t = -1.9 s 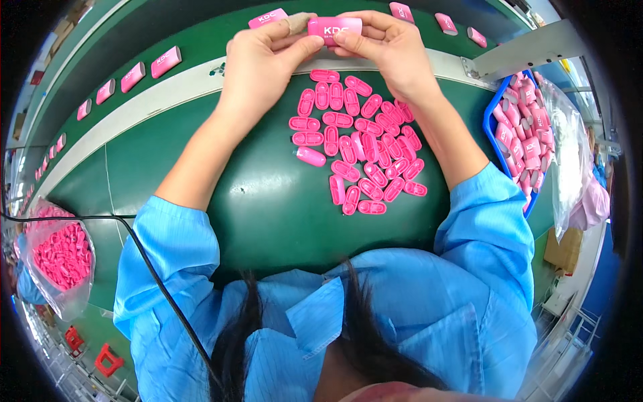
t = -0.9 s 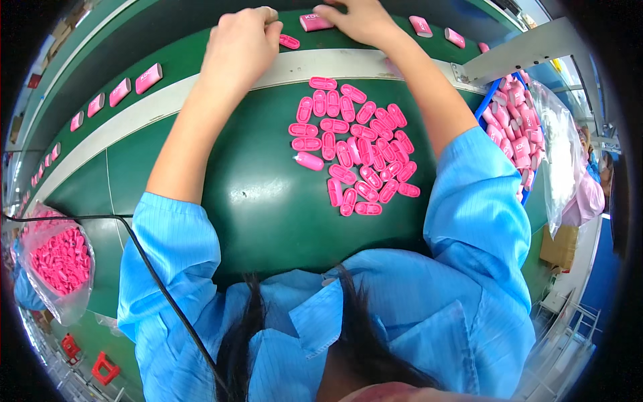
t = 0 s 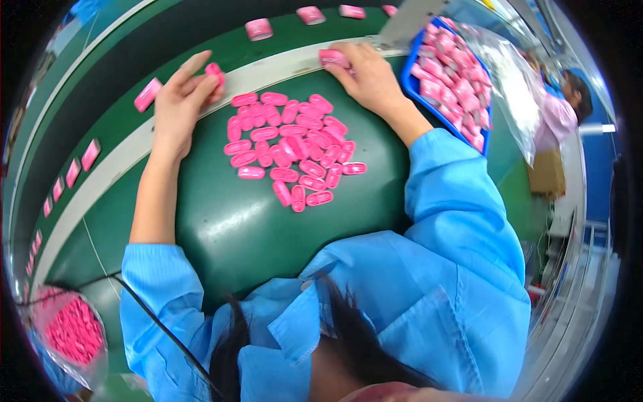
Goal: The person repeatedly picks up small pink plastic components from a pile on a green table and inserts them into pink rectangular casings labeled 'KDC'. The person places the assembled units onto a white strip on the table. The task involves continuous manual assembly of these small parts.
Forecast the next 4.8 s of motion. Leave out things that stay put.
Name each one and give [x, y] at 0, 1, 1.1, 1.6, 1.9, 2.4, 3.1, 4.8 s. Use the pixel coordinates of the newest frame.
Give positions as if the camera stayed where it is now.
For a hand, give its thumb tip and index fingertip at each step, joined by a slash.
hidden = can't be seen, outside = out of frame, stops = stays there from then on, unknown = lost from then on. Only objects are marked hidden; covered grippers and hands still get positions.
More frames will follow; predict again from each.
pink KDC casing: [335, 58] [268, 48] [262, 47] [262, 48] [259, 52] [238, 37] [116, 109] [116, 109]
pink KDC casing: [258, 29] [258, 29] [258, 29] [258, 29] [258, 29] [254, 40] [246, 60] [153, 91]
pink oval plastic cap: [214, 74] [228, 53] [236, 52] [239, 50] hidden hidden hidden hidden
pink oval plastic cap: [244, 99] [244, 99] [244, 99] [244, 99] [244, 99] [244, 99] [229, 68] hidden
left hand: [213, 76]/[211, 57] [231, 60]/[235, 55] [238, 58]/[241, 54] [245, 58]/[238, 48] [247, 66]/[235, 52] [256, 63]/[258, 46] [236, 75]/[242, 69] [246, 82]/[262, 60]
right hand: [332, 67]/[336, 48] [266, 36]/[265, 31] [268, 45]/[264, 40] [271, 49]/[263, 38] [270, 52]/[263, 39] [246, 26]/[250, 25] [243, 67]/[238, 42] [242, 22]/[245, 10]

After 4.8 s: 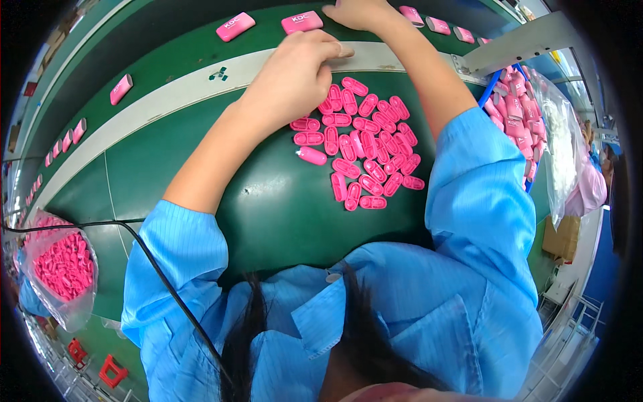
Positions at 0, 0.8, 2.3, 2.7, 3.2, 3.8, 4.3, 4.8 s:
pink KDC casing: hidden [370, 41] [335, 58] [290, 18] [144, 71] stops
pink KDC casing: [411, 16] [411, 16] hidden hidden [343, 16] [329, 40] [320, 48] [320, 48]
pink oval plastic cap: [355, 86] [324, 36] hidden hidden hidden hidden hidden hidden
pink oval plastic cap: [337, 99] [337, 99] [337, 99] [337, 99] [323, 70] [306, 54] [293, 49] hidden
left hand: [323, 63]/[344, 46] [323, 46]/[322, 36] [326, 51]/[319, 39] [291, 50]/[271, 20] [321, 69]/[315, 52] [300, 51]/[300, 37] [293, 52]/[295, 45] [296, 58]/[290, 42]
right hand: [325, 1]/outside [354, 35]/[344, 29] [345, 49]/[341, 30] [298, 13]/[298, 15] [339, 11]/[348, 7] [333, 36]/[327, 26] [318, 52]/[316, 52] [318, 55]/[313, 47]

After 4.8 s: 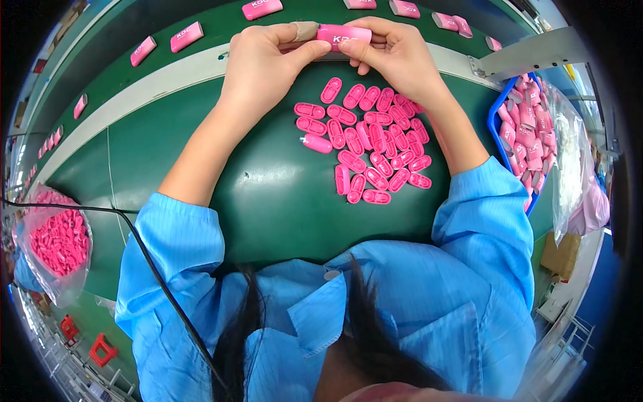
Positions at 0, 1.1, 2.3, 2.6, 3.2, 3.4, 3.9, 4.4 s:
pink KDC casing: [345, 37] [119, 64] stops
pink KDC casing: [360, 3] [346, 8] [302, 11] [152, 45] stops
pink KDC casing: [404, 8] [404, 8] [404, 8] outside [330, 22] [329, 23] [323, 25] [303, 5]
pink oval plastic cap: [331, 89] [305, 33] hidden hidden hidden hidden hidden hidden
pink oval plastic cap: [311, 126] [311, 126] [311, 126] [309, 93] [303, 24] [302, 27] hidden hidden
left hand: [319, 45]/[314, 30] [312, 42]/[314, 25] [292, 34]/outside [306, 109]/[312, 84] [305, 31]/[305, 24] [298, 30]/[299, 20] [304, 33]/[297, 16] [303, 35]/outside
right hand: [342, 45]/[337, 37] [345, 12]/outside [315, 12]/[310, 8] outside [336, 23]/[333, 14] [332, 27]/[330, 14] [334, 30]/[330, 16] [313, 10]/[309, 0]

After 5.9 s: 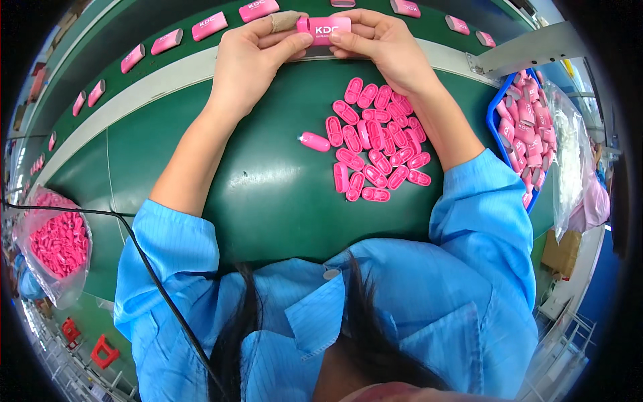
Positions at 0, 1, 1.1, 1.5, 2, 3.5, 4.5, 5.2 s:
pink KDC casing: [327, 29] [262, 10] stops
pink KDC casing: hidden outside outside outside [323, 17] [174, 20] stops
pink KDC casing: [405, 7] [405, 7] [405, 7] [405, 7] [405, 7] outside [359, 16] [360, 11]
pink cap with white tip: [314, 141] [314, 141] [314, 132] [314, 102] [295, 24] hidden hidden hidden
pink oval plastic cap: hidden hidden hidden hidden [352, 89] [362, 93] [314, 14] hidden
left hand: [307, 38]/[302, 22] [317, 132]/[311, 112] [328, 151]/[315, 136] [313, 107]/[318, 70] [297, 33]/[300, 29] [331, 89]/[365, 84] [319, 22]/[315, 11] [326, 36]/[313, 4]
right hand: [334, 34]/[327, 24] outside outside [323, 2]/outside [319, 24]/[315, 16] [322, 1]/outside [344, 25]/[340, 18] [336, 27]/[338, 14]

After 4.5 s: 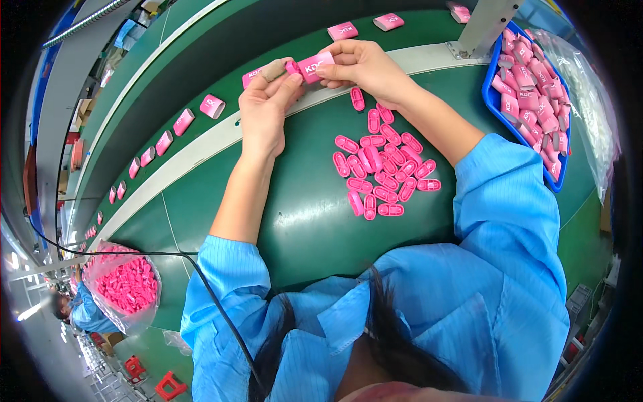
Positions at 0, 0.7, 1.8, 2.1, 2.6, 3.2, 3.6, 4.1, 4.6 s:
pink KDC casing: [316, 66] [306, 70] [265, 76] stops
pink KDC casing: [343, 31] [343, 31] [320, 67] [315, 67] [308, 66] [277, 69] stops
pink KDC casing: [389, 21] [389, 21] [389, 21] [389, 21] [389, 21] [307, 36] [325, 42] [339, 60] [332, 69]
pink oval plastic cap: [358, 97] [358, 97] [299, 71] [298, 66] hidden hidden hidden hidden hidden
pink oval plastic cap: [347, 144] [347, 144] [347, 144] [347, 144] [347, 144] [347, 144] [347, 144] [314, 66] [313, 66]
left hand: [297, 75]/[293, 63] [307, 86]/[286, 61] [305, 78]/[305, 65] [302, 75]/[299, 60] [321, 86]/[291, 54] [285, 118]/[296, 101] [333, 153]/[349, 124] [322, 74]/[320, 64] [319, 73]/[316, 63]
right hand: [318, 69]/[315, 61] [312, 74]/[312, 60] [322, 65]/[318, 59] [323, 63]/[317, 54] [324, 61]/[319, 44] [314, 34]/[307, 27] [338, 47]/[335, 37] [339, 54]/[328, 51] [341, 66]/[334, 59]

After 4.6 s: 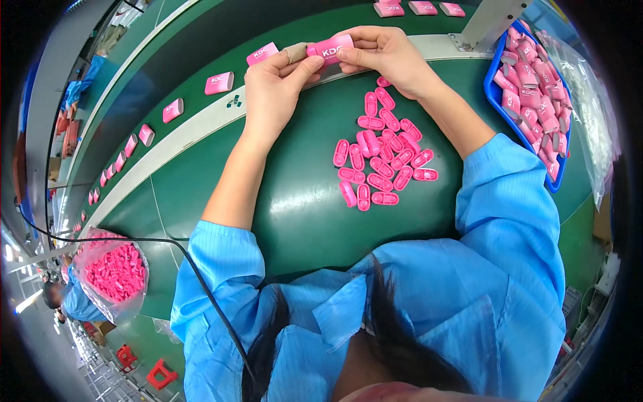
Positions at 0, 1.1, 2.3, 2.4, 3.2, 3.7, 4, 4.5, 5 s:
pink KDC casing: [333, 49] [280, 44] stops
pink KDC casing: [389, 9] hidden [328, 48] [328, 49] [311, 36] [296, 41] stops
pink KDC casing: hidden hidden hidden hidden [319, 9] [317, 4] [330, 52] [331, 51] [326, 51]
pink oval plastic cap: [383, 81] [393, 81] [308, 51] [308, 52] hidden hidden hidden hidden hidden
pink oval plastic cap: hidden hidden [378, 96] [378, 96] [378, 96] [359, 76] [311, 53] [309, 52] hidden
left hand: [318, 57]/[315, 48] [390, 81]/[382, 67] [318, 57]/[321, 50] [317, 57]/[320, 50] [350, 66]/[343, 56] [363, 78]/[357, 63] [315, 61]/[311, 45] [314, 58]/[310, 46] [317, 65]/[304, 48]
right hand: [340, 52]/[332, 45] [356, 18]/[344, 7] [337, 52]/[331, 41] [337, 52]/[331, 41] [318, 27]/[323, 13] [319, 9]/outside [332, 53]/[328, 45] stops

